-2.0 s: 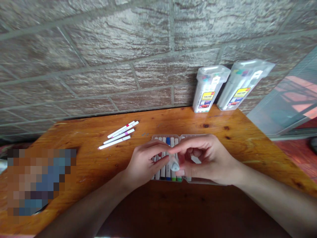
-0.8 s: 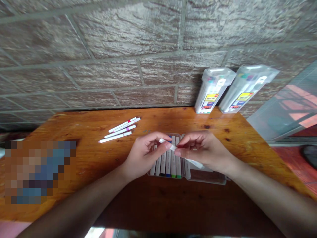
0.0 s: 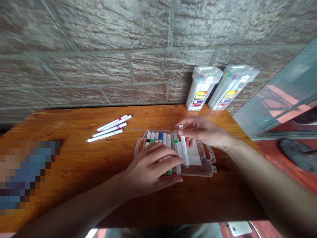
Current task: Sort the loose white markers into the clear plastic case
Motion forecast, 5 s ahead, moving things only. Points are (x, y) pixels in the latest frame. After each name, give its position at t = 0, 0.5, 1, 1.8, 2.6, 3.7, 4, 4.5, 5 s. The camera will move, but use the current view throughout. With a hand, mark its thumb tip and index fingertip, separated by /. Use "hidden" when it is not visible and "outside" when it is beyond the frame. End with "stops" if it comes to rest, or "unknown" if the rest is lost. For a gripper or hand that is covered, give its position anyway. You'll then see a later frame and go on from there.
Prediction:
white marker with pale gray end: (184, 145) (182, 148) (182, 149) (182, 151) (182, 152) stops
white marker with thin brown band: (105, 136) (105, 136) (105, 136) (105, 136) (105, 136) hidden hidden hidden (153, 134)
left hand: (184, 179)/(183, 163) (185, 178)/(187, 170) (183, 174)/(186, 170) (183, 174)/(186, 172) (184, 173)/(187, 172) (124, 124)/(127, 124) (120, 131)/(121, 134) (124, 125)/(123, 127) (152, 111)/(148, 106)
right hand: (175, 135)/(176, 131) (176, 141)/(175, 138) (176, 144)/(179, 136) (176, 145)/(181, 141) (177, 145)/(181, 143) unknown

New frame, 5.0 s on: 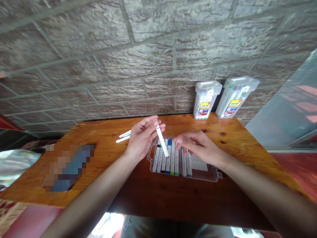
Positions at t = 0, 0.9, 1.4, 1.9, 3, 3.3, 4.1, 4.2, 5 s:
white marker with thin brown band: (161, 139) (171, 128) stops
left hand: (160, 121)/(158, 117) (167, 128)/(169, 133) (166, 129)/(168, 127) (166, 129)/(167, 127) (170, 136)/(173, 127) (168, 134)/(173, 129) (170, 140)/(172, 130) (170, 140)/(171, 130) (167, 128)/(170, 129)
right hand: (176, 140)/(175, 146) (185, 125)/(185, 128) (185, 128)/(183, 127) (182, 131)/(180, 126) (188, 123)/(191, 125) (188, 123)/(191, 125) (187, 124)/(189, 126) stops

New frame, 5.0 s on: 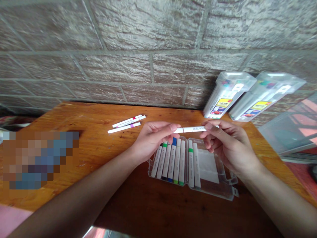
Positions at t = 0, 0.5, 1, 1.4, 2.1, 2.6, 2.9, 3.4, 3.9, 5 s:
left hand: (179, 126)/(181, 127) (180, 131)/(181, 125) (179, 128)/(180, 126) (178, 127)/(181, 123) (176, 129)/(181, 127) (178, 131)/(181, 126) (181, 135)/(182, 126) (178, 127)/(181, 127) (180, 132)/(179, 127) (183, 134)/(180, 131)
right hand: (205, 125)/(205, 127) (206, 124)/(204, 126) (205, 125)/(204, 126) (207, 124)/(205, 125) (203, 128)/(204, 130) (203, 128)/(204, 128) (203, 128)/(203, 128) (203, 127)/(203, 127) (203, 127)/(202, 128) (200, 129)/(199, 131)

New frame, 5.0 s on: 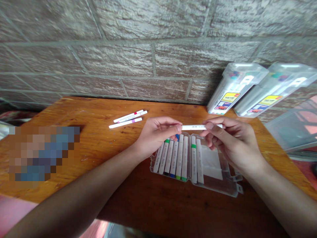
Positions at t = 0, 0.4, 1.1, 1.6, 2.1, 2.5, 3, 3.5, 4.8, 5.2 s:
white marker with thin brown band: (197, 127) (196, 127) (196, 139) (196, 139) (193, 137) (192, 135) (187, 128) (188, 126) (187, 121) (192, 122)
left hand: (187, 130)/(183, 127) (188, 135)/(185, 127) (192, 140)/(192, 138) (193, 142)/(193, 139) (191, 136)/(190, 134) (188, 133)/(189, 131) (179, 124)/(181, 123) (175, 120)/(177, 119) (170, 112)/(178, 114) (177, 118)/(182, 116)
right hand: (206, 124)/(204, 126) (206, 125)/(204, 128) (188, 146)/(192, 140) (188, 146)/(191, 142) (190, 142)/(193, 137) (194, 137)/(192, 135) (199, 132)/(197, 131) (207, 130)/(200, 124) (207, 121)/(201, 119) (210, 118)/(207, 117)

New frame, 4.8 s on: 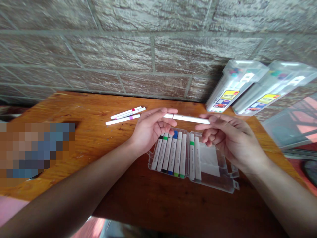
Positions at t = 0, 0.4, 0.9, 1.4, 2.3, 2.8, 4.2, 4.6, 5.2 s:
white marker with thin brown band: (187, 118) (192, 119) (196, 119) (197, 120) (194, 121) (190, 123) (193, 135) (192, 131) (190, 126)
left hand: (169, 109)/(177, 111) (177, 114)/(182, 113) (178, 118)/(186, 113) (180, 118)/(187, 113) (182, 121)/(181, 120) (186, 124)/(180, 123) (189, 136)/(189, 135) (188, 132)/(188, 130) (187, 126)/(185, 125)
right hand: (207, 119)/(201, 117) (209, 115)/(207, 115) (210, 115)/(207, 115) (209, 115)/(206, 116) (212, 116)/(208, 118) (204, 120)/(203, 122) (189, 139)/(192, 136) (190, 135)/(191, 132) (193, 131)/(193, 126)

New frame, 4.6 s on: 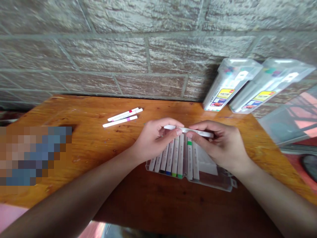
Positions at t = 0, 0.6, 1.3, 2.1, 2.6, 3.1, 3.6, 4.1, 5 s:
white marker with thin brown band: (188, 131) (186, 126) (181, 121) (183, 119) (189, 118) (192, 116) (194, 116) stops
left hand: (184, 132)/(185, 130) (182, 126)/(181, 125) (176, 120)/(175, 119) (174, 118)/(175, 117) (173, 116)/(176, 114) (173, 116)/(177, 113) (175, 119)/(180, 111) (177, 118)/(183, 110) (176, 117)/(178, 114)
right hand: (187, 135)/(188, 132) (189, 131)/(190, 126) (198, 125)/(195, 119) (207, 117)/(198, 116) (210, 112)/(203, 115) (212, 108)/(208, 114) (211, 106)/(212, 115) (211, 107)/(210, 115) (218, 107)/(213, 114)

